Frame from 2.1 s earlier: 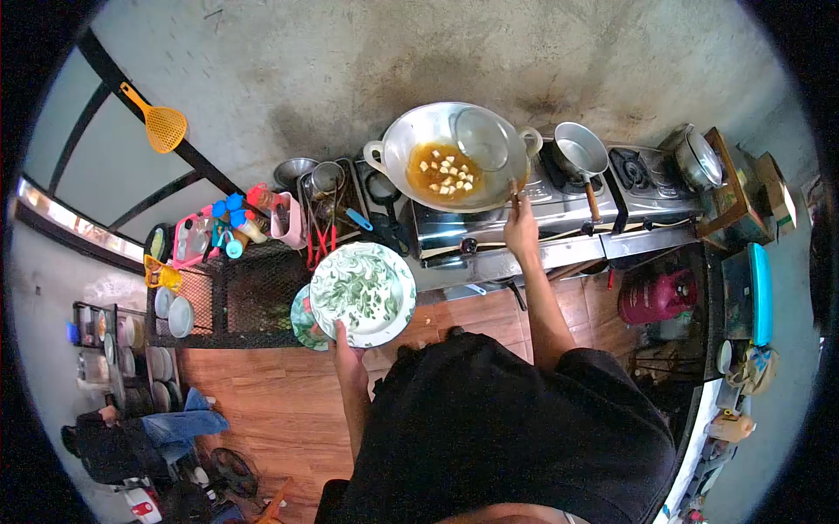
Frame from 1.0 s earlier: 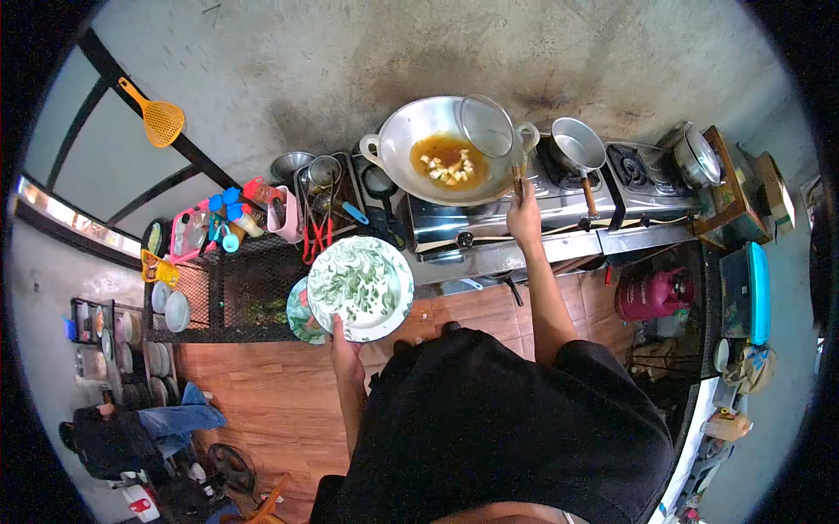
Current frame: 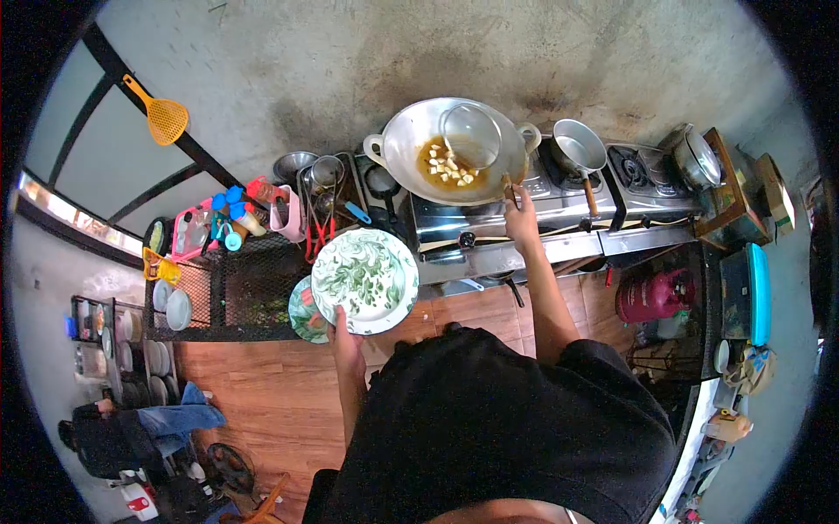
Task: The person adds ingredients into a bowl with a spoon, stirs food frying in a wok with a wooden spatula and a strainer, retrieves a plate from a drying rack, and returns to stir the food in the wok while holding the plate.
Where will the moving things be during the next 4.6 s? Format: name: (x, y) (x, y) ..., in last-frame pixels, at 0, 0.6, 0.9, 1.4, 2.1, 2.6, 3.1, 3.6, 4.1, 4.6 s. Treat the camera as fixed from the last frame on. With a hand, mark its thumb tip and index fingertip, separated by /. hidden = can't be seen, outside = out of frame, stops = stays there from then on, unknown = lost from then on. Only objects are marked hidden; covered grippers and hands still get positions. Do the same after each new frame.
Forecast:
metal mesh strainer with wooden handle: (475, 140) (474, 142) (472, 135) (505, 137) (534, 133) (532, 136) (523, 135) (514, 130) (513, 119) (513, 120)
large white plate with green floral pattern: (364, 282) (370, 270) (380, 275) (536, 259) (608, 251) (618, 268) (598, 270) (579, 267) (565, 253) (540, 242)
left hand: (337, 307)/(334, 304) (330, 298)/(329, 286) (328, 301)/(337, 293) (492, 281)/(482, 257) (575, 281)/(569, 262) (587, 295)/(572, 269) (567, 296)/(554, 273) (546, 289)/(536, 270) (533, 274)/(524, 255) (506, 260)/(500, 243)
right hand: (507, 202)/(511, 189) (497, 204)/(504, 189) (496, 203)/(503, 187) (543, 191)/(545, 178) (564, 185)/(562, 175) (561, 191)/(562, 176) (563, 184)/(561, 171) (556, 181)/(555, 171) (552, 175)/(551, 160) (544, 177)/(542, 162)

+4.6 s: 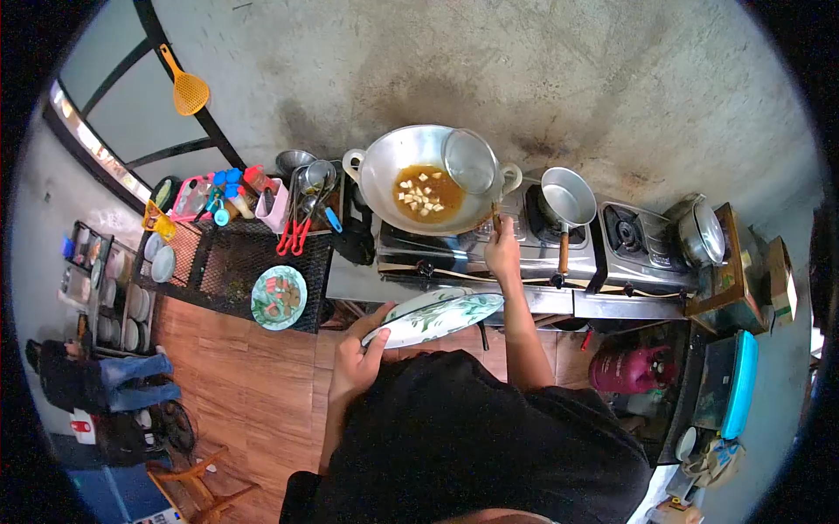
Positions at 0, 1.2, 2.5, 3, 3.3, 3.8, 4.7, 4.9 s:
metal mesh strainer with wooden handle: (472, 165) (451, 151) (429, 157) (443, 153) (441, 154) (431, 162) (430, 167) (445, 161)
large white plate with green floral pattern: (434, 317) (415, 284) (411, 289) (408, 289) (405, 292) (405, 294) stops
left hand: (384, 329)/(386, 308) (373, 291)/(379, 270) (370, 295)/(377, 277) (368, 296)/(374, 277) (366, 298)/(373, 279) (364, 300)/(369, 280) stops
right hand: (495, 235)/(499, 217) (474, 215)/(480, 199) (464, 218)/(467, 206) (468, 218)/(474, 202) (465, 220)/(470, 206) stops

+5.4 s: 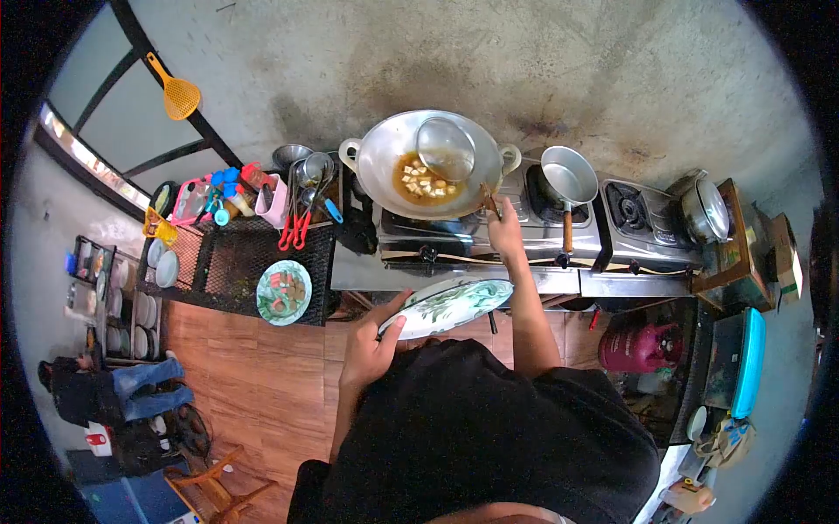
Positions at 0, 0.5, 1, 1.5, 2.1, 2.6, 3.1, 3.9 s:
metal mesh strainer with wooden handle: (450, 153) (425, 154) (465, 148) (422, 179) (427, 170) (423, 179) (428, 173) (414, 177)
large white plate with green floral pattern: (446, 308) (449, 319) (444, 333) (452, 344) (443, 345) (448, 344) (443, 342) (437, 336)
left hand: (400, 317)/(404, 293) (400, 330)/(403, 305) (396, 347)/(399, 322) (403, 353)/(406, 328) (395, 358)/(397, 334) (400, 355)/(401, 331) (396, 352)/(398, 327) (387, 349)/(389, 323)
right hand: (490, 215)/(493, 198) (474, 224)/(475, 213) (503, 213)/(506, 200) (475, 223)/(474, 210) (493, 211)/(492, 197) (482, 209)/(482, 200) (474, 218)/(471, 208) (452, 214)/(461, 210)

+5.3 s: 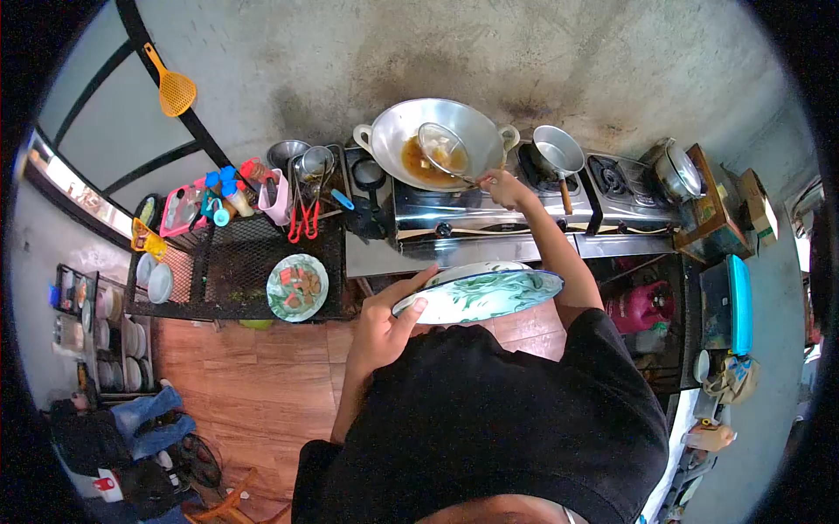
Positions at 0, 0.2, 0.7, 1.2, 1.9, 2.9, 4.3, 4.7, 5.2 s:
metal mesh strainer with wooden handle: (446, 152) (441, 139) (442, 132) (476, 123) (445, 131) (441, 133) (450, 139) (461, 135) (452, 143)
large white plate with green floral pattern: (478, 293) (466, 291) (453, 288) (449, 292) (455, 298) (440, 294) (443, 303) (446, 306) (450, 311)
left hand: (426, 299)/(428, 272) (412, 299)/(418, 269) (396, 295)/(400, 267) (392, 300)/(397, 272) (397, 302)/(404, 275) (381, 297)/(389, 270) (386, 308)/(392, 279) (390, 311)/(398, 281) (393, 313)/(401, 285)
right hand: (483, 186)/(479, 186) (485, 173)/(478, 171) (482, 170)/(480, 166) (508, 173)/(512, 163) (494, 179)/(495, 160) (487, 181)/(491, 165) (488, 187)/(495, 170) (490, 173)/(496, 165) (493, 178)/(499, 165)

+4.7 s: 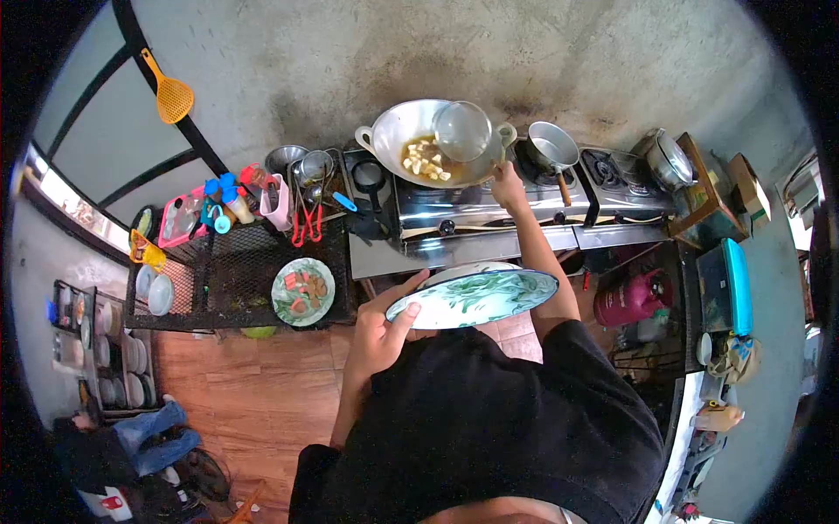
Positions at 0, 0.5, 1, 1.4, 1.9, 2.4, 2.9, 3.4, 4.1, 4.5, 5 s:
metal mesh strainer with wooden handle: (464, 134) (456, 141) (467, 127) (468, 131) (447, 138) (475, 132) (449, 138) (471, 129) (476, 127) (472, 130) (459, 132)
large white plate with green floral pattern: (473, 296) (477, 301) (478, 302) (474, 302) (470, 299) (480, 298) (509, 287) (536, 270) (543, 268) (534, 273) (527, 275)
left hand: (419, 304)/(424, 275) (421, 306)/(426, 278) (424, 309)/(429, 280) (417, 311)/(420, 282) (415, 307)/(418, 278) (426, 303)/(429, 274) (460, 292)/(458, 265) (492, 276)/(488, 252) (497, 277)/(494, 250) (485, 282)/(481, 255) (476, 285)/(471, 257)

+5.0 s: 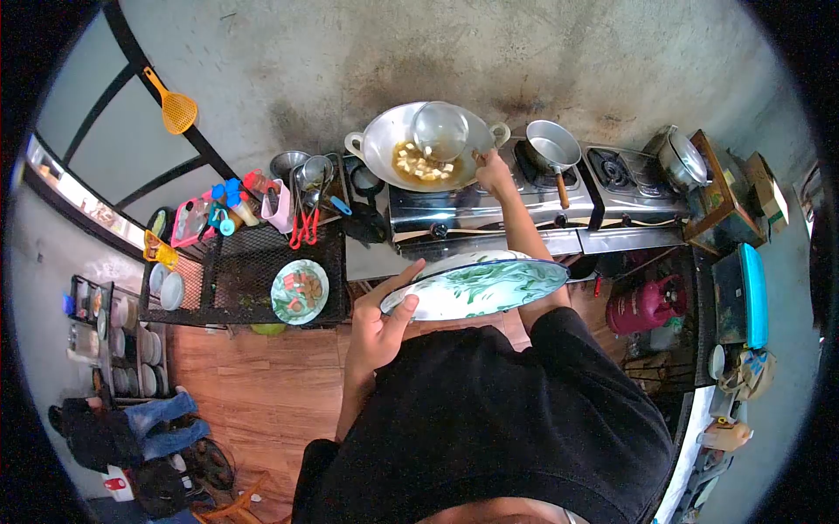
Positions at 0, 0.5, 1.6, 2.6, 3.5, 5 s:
metal mesh strainer with wooden handle: (443, 135) (446, 137) (436, 140) (433, 135) (428, 147) (446, 139)
large white plate with green floral pattern: (475, 287) (476, 286) (478, 291) (472, 291) (469, 295) (524, 288)
left hand: (416, 296)/(416, 267) (416, 295)/(418, 267) (420, 300)/(422, 269) (414, 302)/(416, 272) (410, 303)/(415, 274) (472, 308)/(465, 282)
right hand: (479, 166)/(484, 155) (478, 171)/(481, 161) (474, 178)/(482, 164) (485, 177)/(484, 160) (486, 193)/(483, 178) (505, 186)/(496, 163)

